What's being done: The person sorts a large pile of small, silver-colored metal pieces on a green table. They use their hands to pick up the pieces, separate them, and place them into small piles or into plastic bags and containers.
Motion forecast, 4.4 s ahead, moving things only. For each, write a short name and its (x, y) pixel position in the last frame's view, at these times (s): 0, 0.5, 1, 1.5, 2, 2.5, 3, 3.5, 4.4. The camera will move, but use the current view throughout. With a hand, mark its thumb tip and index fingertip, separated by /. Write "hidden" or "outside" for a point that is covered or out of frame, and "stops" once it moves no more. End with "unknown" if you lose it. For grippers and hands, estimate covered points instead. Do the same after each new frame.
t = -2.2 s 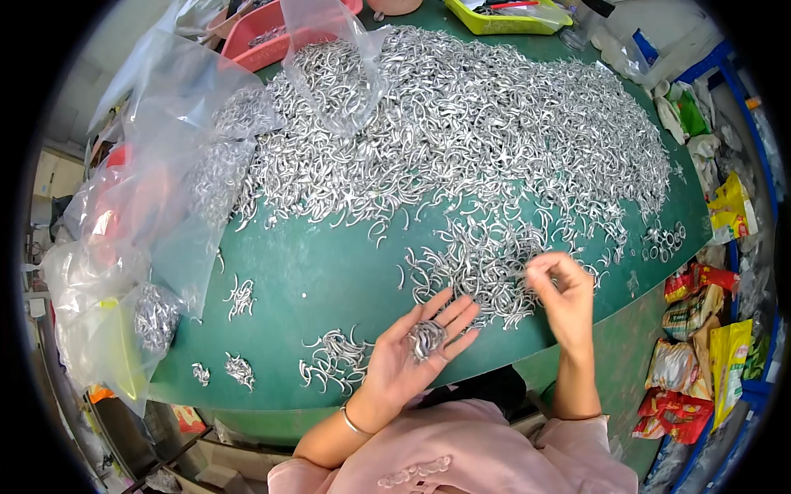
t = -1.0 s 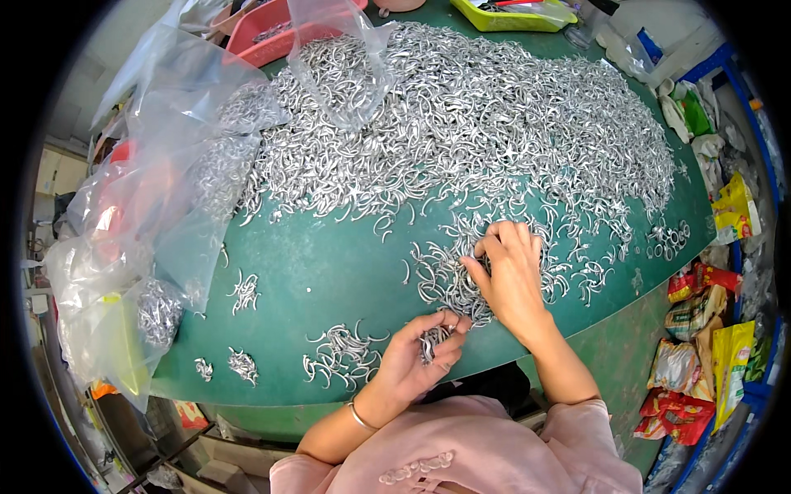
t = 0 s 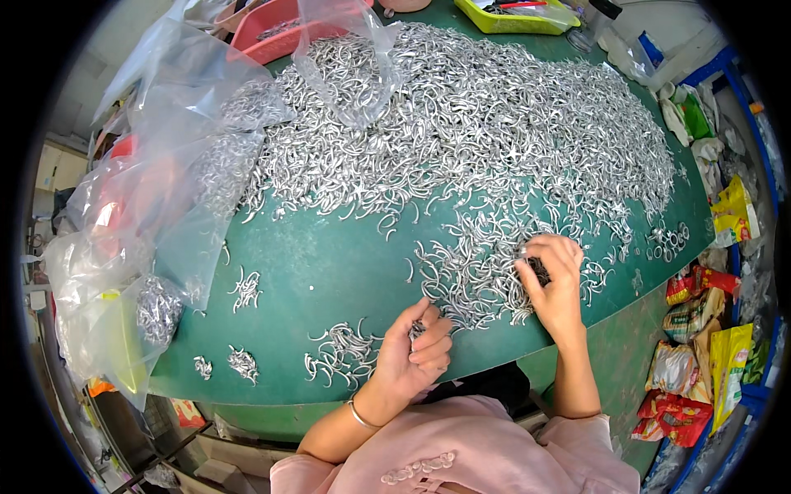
handful of curved silver metal pieces: (418, 330) (413, 332) (398, 335) (413, 329) (426, 324) (410, 324) (384, 329) (381, 328) (390, 328)
left hand: (420, 298)/(418, 322) (405, 291)/(419, 309) (392, 289)/(390, 325) (391, 314)/(400, 287) (423, 294)/(445, 286) (397, 287)/(411, 281) (371, 282)/(383, 313) (375, 285)/(376, 313) (385, 287)/(387, 312)
right hand: (519, 264)/(528, 257) (444, 342)/(443, 329) (453, 349)/(446, 313) (378, 363)/(365, 332) (466, 325)/(483, 284) (524, 295)/(529, 275) (491, 281)/(490, 272) (543, 262)/(551, 238) (532, 228)/(543, 209)

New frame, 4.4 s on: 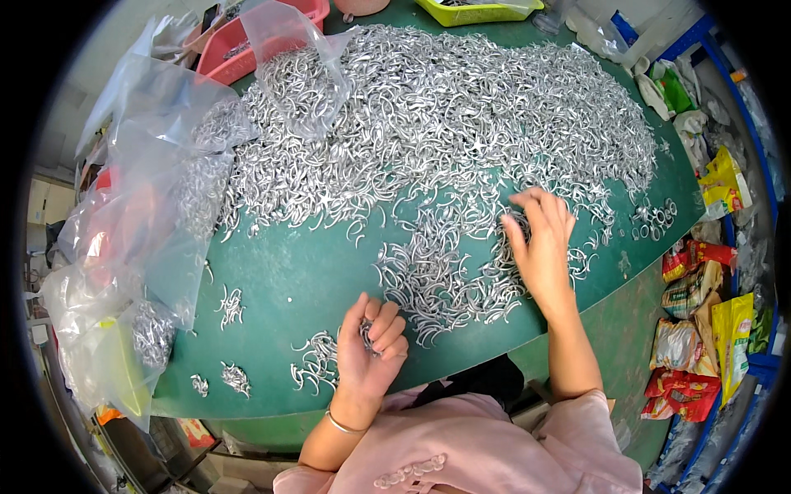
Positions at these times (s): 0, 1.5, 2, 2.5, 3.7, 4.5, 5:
handful of curved silver metal pieces: (367, 333) (411, 329) (410, 329) (417, 332) (422, 328) (427, 327) (418, 329)
left hand: (360, 294)/(362, 318) (398, 290)/(415, 308) (393, 289)/(415, 308) (410, 297)/(431, 295) (420, 294)/(450, 283) (421, 295)/(447, 289) (419, 297)/(442, 296)
right hand: (505, 220)/(515, 200) (477, 273)/(479, 231) (477, 296)/(475, 254) (497, 213)/(505, 206) (500, 245)/(505, 236) (471, 264)/(473, 257) (486, 247)/(485, 237)

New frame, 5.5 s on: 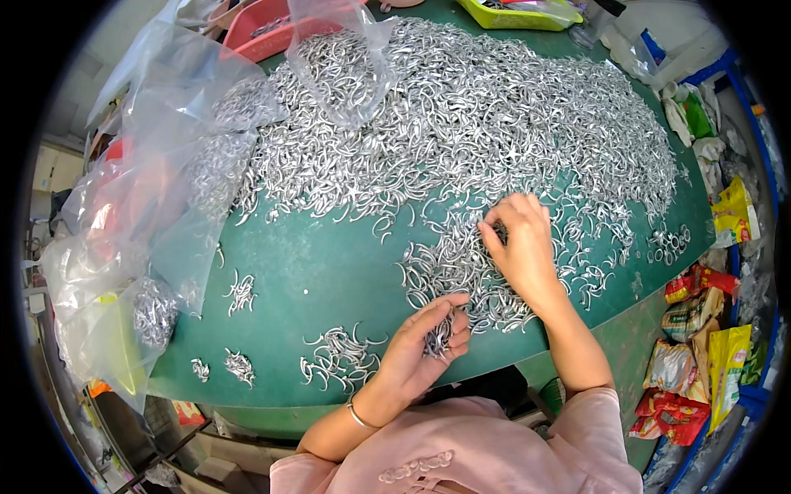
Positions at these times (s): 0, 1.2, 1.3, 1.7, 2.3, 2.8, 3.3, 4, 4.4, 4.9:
handful of curved silver metal pieces: (438, 336) (384, 358) (382, 357) (391, 354) (404, 342) (271, 355) (206, 279) (190, 296) stops
left hand: (441, 304)/(465, 300) (378, 320)/(391, 345) (378, 319)/(388, 345) (377, 324)/(404, 323) (381, 310)/(425, 299) (247, 328)/(259, 325) (208, 274)/(204, 267) (369, 368)/(371, 339) (414, 310)/(424, 293) (411, 322)/(414, 309)
right hand: (484, 222)/(494, 223) (458, 299)/(448, 276) (483, 285)/(476, 269) (435, 296)/(441, 292) (430, 322)/(436, 320) (448, 316)/(444, 312) (450, 314)/(445, 310) (504, 303)/(506, 291) (532, 271)/(538, 253) (473, 332)/(473, 310)

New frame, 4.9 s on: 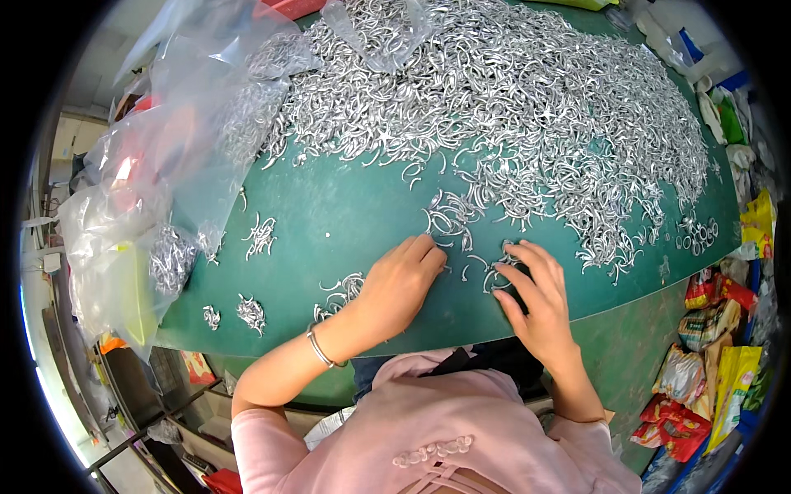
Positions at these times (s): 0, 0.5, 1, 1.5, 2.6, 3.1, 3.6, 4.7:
left hand: (434, 277)/(438, 263) (426, 281)/(434, 260) (456, 320)/(456, 306) (409, 277)/(408, 269) (387, 243)/(383, 235) (321, 270)/(315, 264) (293, 293)/(285, 287) (414, 267)/(425, 221)
right hand: (497, 294)/(499, 270) (476, 290)/(478, 275) (477, 243)/(485, 231) (495, 243)/(499, 235) (463, 188)/(463, 173) (488, 191)/(483, 179) (480, 234)/(470, 208) (556, 220)/(558, 205)

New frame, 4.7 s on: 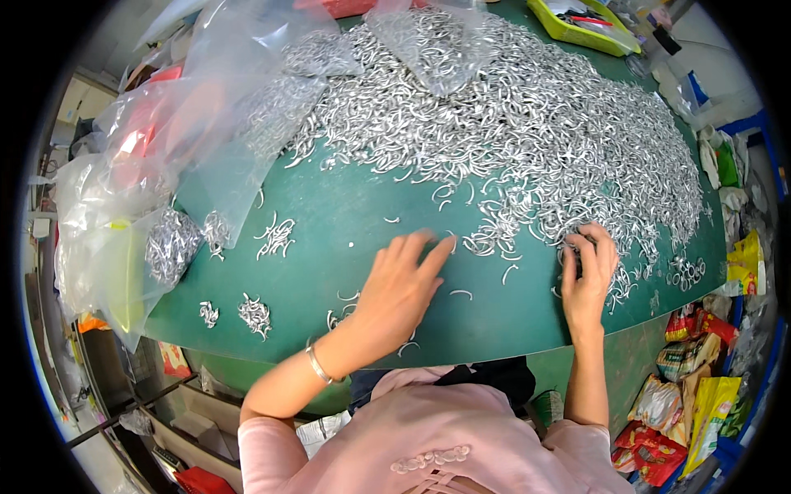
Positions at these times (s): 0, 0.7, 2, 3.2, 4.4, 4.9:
small bunch of silver metal pieces: hidden hidden hidden (492, 237) (459, 223) (453, 225)
left hand: (433, 284)/(452, 241) (479, 270)/(484, 256) (473, 219)/(481, 210) (488, 234)/(498, 241) (465, 222)/(479, 213) (449, 221)/(465, 217)
right hand: (565, 252)/(569, 238) (514, 271)/(516, 256) (535, 235)/(536, 225) (501, 247)/(503, 238) (549, 209)/(549, 206) (513, 232)/(506, 221)

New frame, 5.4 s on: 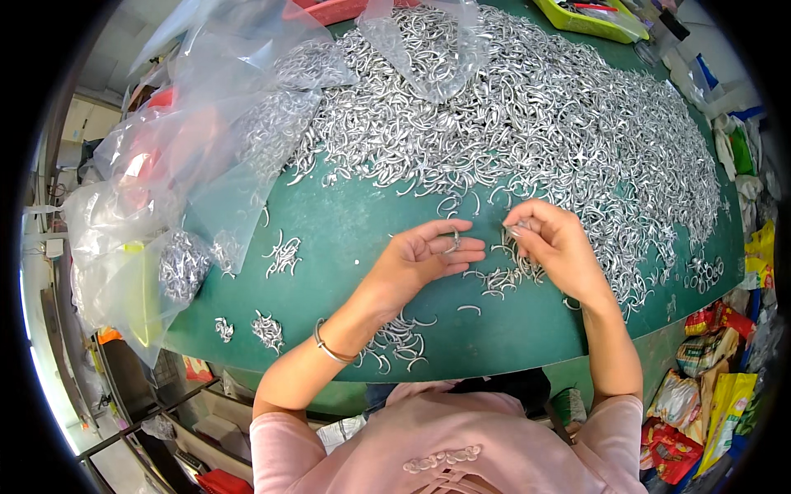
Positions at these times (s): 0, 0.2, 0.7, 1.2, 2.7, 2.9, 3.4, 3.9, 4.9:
small bunch of silver metal pieces: (452, 243) (467, 249) (488, 281) (493, 294) (480, 310) (477, 309) (487, 299) hidden hidden
left hand: (457, 259)/(470, 225) (467, 265)/(479, 230) (483, 283)/(500, 248) (474, 259)/(512, 264) (485, 300)/(504, 278) (480, 294)/(500, 278) (484, 301)/(501, 305) (291, 311)/(290, 307) (324, 314)/(336, 302)
right hand: (514, 233)/(505, 234) (525, 237)/(515, 224) (512, 252)/(496, 252) (520, 282)/(481, 279) (521, 237)/(521, 225) (513, 243)/(514, 233) (507, 292)/(506, 280) (535, 274)/(534, 244) (552, 274)/(550, 264)

